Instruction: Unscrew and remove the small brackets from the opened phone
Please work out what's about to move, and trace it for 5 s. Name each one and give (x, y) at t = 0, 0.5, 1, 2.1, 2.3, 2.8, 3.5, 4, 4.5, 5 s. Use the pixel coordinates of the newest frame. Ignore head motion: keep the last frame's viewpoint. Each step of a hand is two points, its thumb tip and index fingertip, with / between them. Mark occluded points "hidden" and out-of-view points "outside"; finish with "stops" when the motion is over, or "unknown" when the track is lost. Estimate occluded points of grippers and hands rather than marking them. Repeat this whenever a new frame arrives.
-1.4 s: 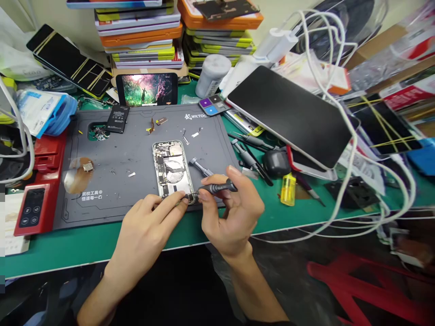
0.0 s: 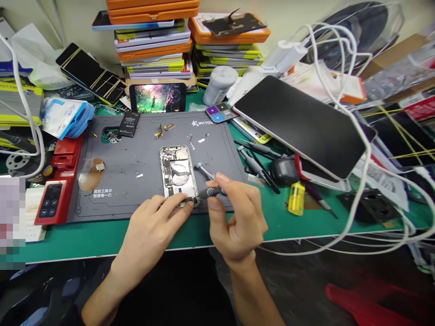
gray precision screwdriver: (211, 192) (166, 193) (140, 197) (215, 192) (217, 191) (215, 191) (214, 192) (237, 195) (199, 192) (194, 193)
left hand: (179, 213)/(190, 202) (179, 220)/(180, 219) (171, 219)/(179, 216) (182, 217)/(188, 202) (183, 217)/(189, 201) (182, 217)/(189, 201) (183, 217)/(189, 201) (185, 219)/(189, 202) (184, 217)/(189, 206) (184, 217)/(185, 213)
right hand: (209, 195)/(221, 177) (163, 197)/(158, 179) (138, 199)/(120, 193) (218, 188)/(224, 166) (221, 189)/(226, 165) (221, 188)/(224, 166) (220, 190)/(222, 165) (227, 199)/(261, 172) (191, 200)/(208, 180) (188, 198)/(199, 179)

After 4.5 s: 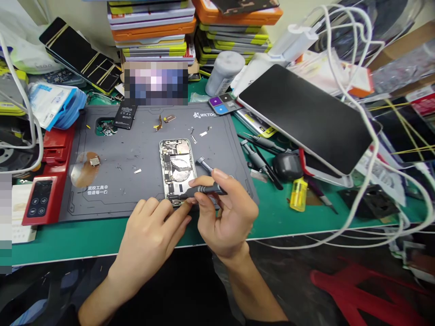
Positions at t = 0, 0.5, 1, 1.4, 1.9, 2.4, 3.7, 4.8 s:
gray precision screwdriver: (203, 190) (197, 191) (198, 188) (200, 188) (195, 192) (192, 188) (201, 187) (252, 212)
left hand: (184, 215)/(189, 203) (184, 215)/(185, 211) (185, 216)/(187, 205) (185, 217)/(188, 205) (185, 216)/(185, 210) (185, 216)/(189, 202) (117, 193)/(119, 189) (175, 214)/(184, 216)
right hand: (193, 198)/(215, 177) (189, 196)/(206, 176) (192, 195)/(212, 173) (193, 196)/(214, 174) (195, 194)/(195, 175) (199, 188)/(192, 173) (191, 194)/(217, 171) (236, 217)/(314, 176)

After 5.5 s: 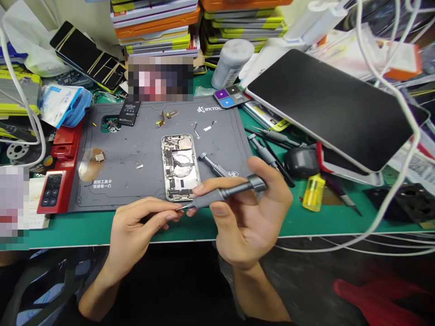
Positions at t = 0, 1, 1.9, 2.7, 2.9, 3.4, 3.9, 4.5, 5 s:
gray precision screwdriver: (223, 194) (219, 188) (216, 187) (230, 187) (249, 186) (212, 193) (208, 193) (201, 195) (205, 192)
left hand: (175, 210)/(183, 208) (177, 213)/(184, 211) (179, 215)/(183, 216) (181, 217)/(186, 207) (153, 205)/(169, 203) (153, 206)/(159, 223) (157, 207)/(162, 225) (158, 206)/(162, 224) (124, 194)/(125, 184)
right hand: (209, 205)/(253, 163) (213, 195)/(244, 151) (212, 195)/(235, 151) (230, 193)/(263, 149) (234, 194)/(314, 161) (197, 199)/(228, 181) (196, 196)/(218, 181) (208, 196)/(211, 182) (209, 196)/(208, 179)

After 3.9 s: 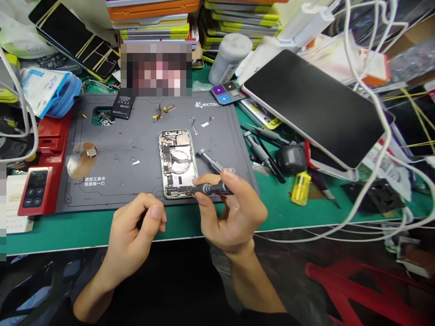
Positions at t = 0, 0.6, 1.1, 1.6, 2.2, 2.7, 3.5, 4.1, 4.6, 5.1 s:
gray precision screwdriver: (211, 189) (205, 192) (210, 189) (212, 184) (208, 187) (242, 194) (227, 184) stops
left hand: (156, 205)/(160, 224) (156, 204)/(161, 223) (118, 192)/(119, 181) (125, 189)/(126, 189) (179, 204)/(168, 216) (174, 197)/(182, 199) (174, 201)/(183, 201) (178, 204)/(183, 201) (179, 207)/(188, 202) (181, 210)/(187, 206)
right hand: (196, 193)/(226, 176) (210, 193)/(219, 177) (212, 193)/(216, 174) (203, 190)/(226, 169) (195, 191)/(228, 172) (227, 198)/(309, 164) (225, 189)/(255, 152) (226, 187)/(251, 152) (227, 186)/(248, 152) (226, 186)/(244, 152)

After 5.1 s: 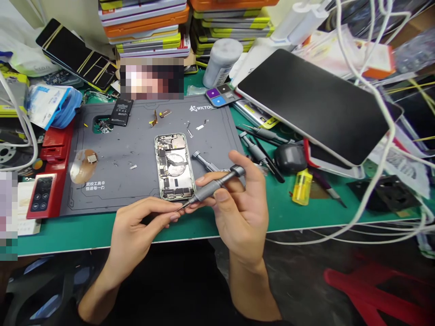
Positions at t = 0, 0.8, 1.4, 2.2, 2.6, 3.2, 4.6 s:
left hand: (176, 212)/(181, 208) (177, 213)/(182, 211) (178, 214)/(183, 210) (177, 213)/(185, 210) (177, 213)/(185, 211) (177, 214)/(186, 215) (153, 200)/(161, 217)
right hand: (216, 188)/(231, 155) (219, 189)/(231, 155) (218, 189)/(232, 155) (217, 189)/(230, 155) (216, 189)/(231, 156) (218, 192)/(231, 155) (214, 199)/(244, 180)

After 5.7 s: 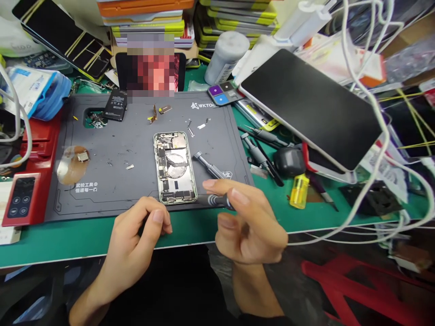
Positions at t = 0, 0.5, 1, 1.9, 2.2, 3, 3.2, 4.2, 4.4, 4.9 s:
gray precision screwdriver: (216, 200) (219, 201) (217, 198) (233, 193) (235, 193) (232, 191) (231, 192) (233, 191) (231, 190) (229, 188)
small square metal bracket: (83, 156) (83, 156) (83, 156) (83, 156) (83, 156) (83, 156) (83, 156) (78, 161) (101, 182) (128, 198)
small narrow silver bracket: (130, 167) (130, 167) (130, 167) (128, 168) (131, 167) (126, 178) (126, 178) (129, 174) stops
left hand: (159, 210)/(166, 227) (159, 211)/(166, 229) (160, 211)/(167, 228) (124, 172)/(120, 171) (128, 170)/(123, 169) (120, 183)/(118, 180) (123, 178)/(122, 175) (81, 167)/(76, 163) (101, 188)/(98, 181) (125, 203)/(123, 192)
right hand: (213, 210)/(242, 201) (220, 209)/(252, 202) (209, 199)/(241, 190) (218, 198)/(276, 183) (219, 198)/(275, 181) (217, 197)/(264, 174) (217, 197)/(263, 176) (216, 197)/(265, 178) (216, 197)/(264, 177) (217, 195)/(262, 173)

